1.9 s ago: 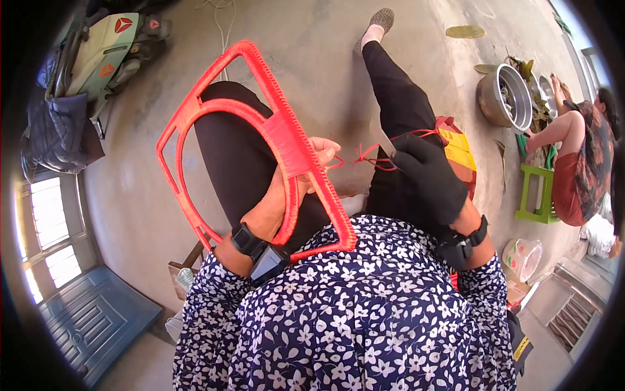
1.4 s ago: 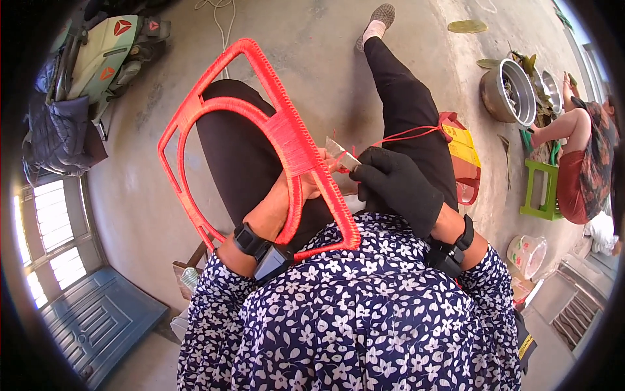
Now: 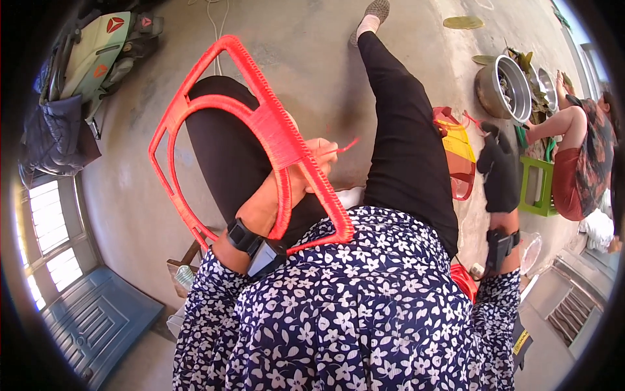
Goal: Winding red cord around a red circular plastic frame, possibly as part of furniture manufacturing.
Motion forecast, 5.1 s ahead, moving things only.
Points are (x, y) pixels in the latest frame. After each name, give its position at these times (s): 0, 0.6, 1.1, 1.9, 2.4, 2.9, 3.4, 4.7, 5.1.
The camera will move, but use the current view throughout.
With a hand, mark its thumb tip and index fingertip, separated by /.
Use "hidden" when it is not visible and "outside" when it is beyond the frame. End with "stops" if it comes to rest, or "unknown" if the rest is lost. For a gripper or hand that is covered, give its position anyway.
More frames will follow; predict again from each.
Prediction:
red cord-wrapped plastic frame: (246, 147) (258, 147) (255, 149) (249, 146) (235, 158) (242, 153) (258, 134) (261, 139) (259, 143)
bundle of red cord: (459, 119) (368, 176) (485, 175) (460, 137) (439, 109) (444, 116) (452, 127) stops
red-handled folding knife: hidden hidden hidden (530, 101) (481, 96) (425, 96) (428, 96) (497, 108) (433, 127)
left hand: (333, 149)/(332, 159) (317, 131)/(334, 130) (308, 129)/(320, 138) (300, 126)/(312, 136) (237, 126)/(285, 131) (321, 163)/(322, 153) (314, 156)/(316, 152) (302, 123)/(313, 113) (317, 131)/(323, 122)
right hand: (487, 135)/(482, 128) (389, 179)/(384, 177) (527, 169)/(519, 172) (519, 112)/(506, 106) (461, 81)/(460, 70) (400, 128)/(391, 115) (469, 128)/(465, 125) (508, 110)/(503, 101) (430, 126)/(424, 101)

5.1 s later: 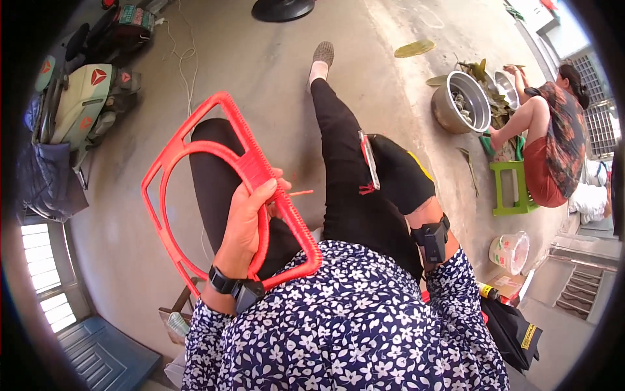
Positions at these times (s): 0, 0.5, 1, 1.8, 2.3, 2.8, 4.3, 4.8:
red-handled folding knife: (369, 161) (378, 151) (406, 148) (356, 153) (342, 168) (327, 157) (317, 166) (364, 136)
left hand: (270, 181)/(276, 173) (262, 180)/(274, 176) (261, 180)/(275, 175) (269, 172)/(245, 156) (312, 186)/(310, 177) (298, 178)/(297, 183) (311, 191)/(304, 191) (300, 189)/(293, 187)
right hand: (370, 160)/(362, 139) (382, 161)/(369, 153) (398, 158)/(393, 146) (360, 149)/(349, 143) (342, 191)/(324, 168) (332, 194)/(327, 177) (322, 185)/(320, 182) (370, 154)/(364, 148)

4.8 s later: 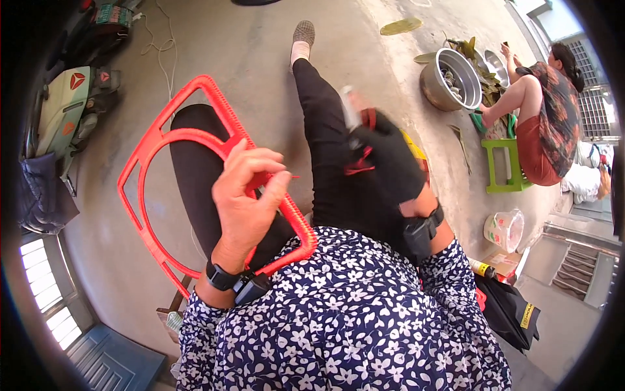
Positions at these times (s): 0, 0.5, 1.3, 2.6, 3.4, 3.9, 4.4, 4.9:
red cord-wrapped plastic frame: (210, 184) (191, 191) (186, 195) (187, 198) (188, 193) (193, 197) (206, 195) (201, 196)
red and yellow tote bag: (403, 155) (403, 155) (421, 167) (387, 142) (423, 148) (413, 167) hidden hidden
left hand: (284, 174)/(276, 172) (183, 173)/(170, 164) (182, 175)/(190, 169) (181, 175)/(189, 167) (182, 173)/(191, 167) (183, 169)/(191, 165) (289, 154)/(287, 145) (267, 154)/(274, 156)
right hand: (358, 132)/(352, 126) (402, 157)/(404, 150) (401, 131)/(384, 128) (358, 152)/(352, 148) (457, 138)/(449, 125) (437, 163)/(445, 156) (349, 145)/(339, 121) (304, 181)/(296, 172)

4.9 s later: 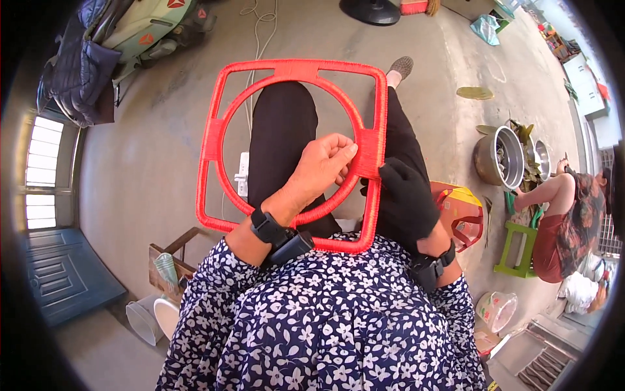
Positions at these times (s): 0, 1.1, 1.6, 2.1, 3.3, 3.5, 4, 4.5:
red cord-wrapped plastic frame: (291, 152) (495, 164) (482, 322) (414, 347) (461, 342) stops
black glove: hidden hidden hidden hidden hidden hidden (410, 201) (396, 204)
left hand: (356, 147)/(356, 153) (297, 117)/(304, 110) (387, 147)/(386, 147) (382, 138)/(380, 137) (397, 162)/(398, 162) (405, 174)/(406, 168) (392, 153)/(388, 154) (361, 132)/(356, 131)
right hand: (375, 183)/(372, 172) (515, 235)/(509, 214) (490, 336)/(485, 336) (428, 359)/(422, 359) (512, 254)/(496, 235) (495, 176)/(456, 153) (428, 166)/(395, 152) (406, 172)/(378, 161)

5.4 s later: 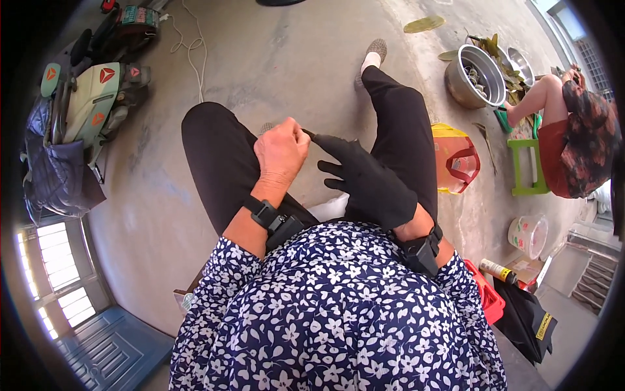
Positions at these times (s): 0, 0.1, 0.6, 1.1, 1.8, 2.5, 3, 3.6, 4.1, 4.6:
black glove: (366, 181) (368, 183) (377, 171) (382, 164) (376, 161) (378, 167) (364, 165) (353, 148) (430, 156) (431, 153)
left hand: (299, 133)/(295, 133) (300, 131)/(295, 132) (330, 152)/(328, 152) (340, 154)/(342, 156) (311, 129)/(315, 125) (342, 147)/(347, 149) (320, 135)/(322, 139) (322, 136)/(328, 138) (330, 145)/(331, 144) (363, 140)/(365, 142)
right hand: (338, 170)/(322, 142) (340, 171)/(323, 143) (355, 154)/(340, 129) (367, 139)/(352, 119) (388, 129)/(344, 127) (350, 146)/(350, 147) (341, 154)/(336, 144) (360, 161)/(367, 146) (440, 160)/(456, 150) (401, 163)/(430, 147)

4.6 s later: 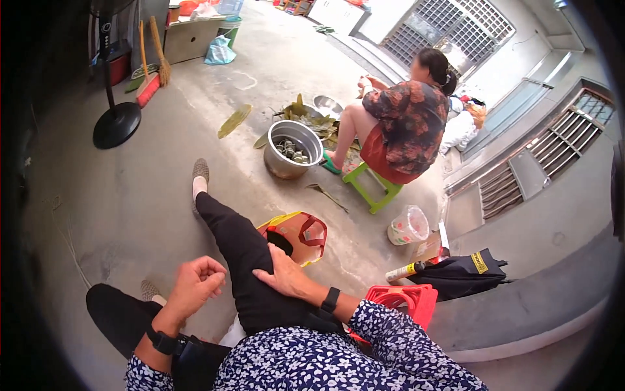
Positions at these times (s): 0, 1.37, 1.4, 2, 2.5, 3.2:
left hand: (218, 275)/(220, 275) (222, 316)/(215, 309) stops

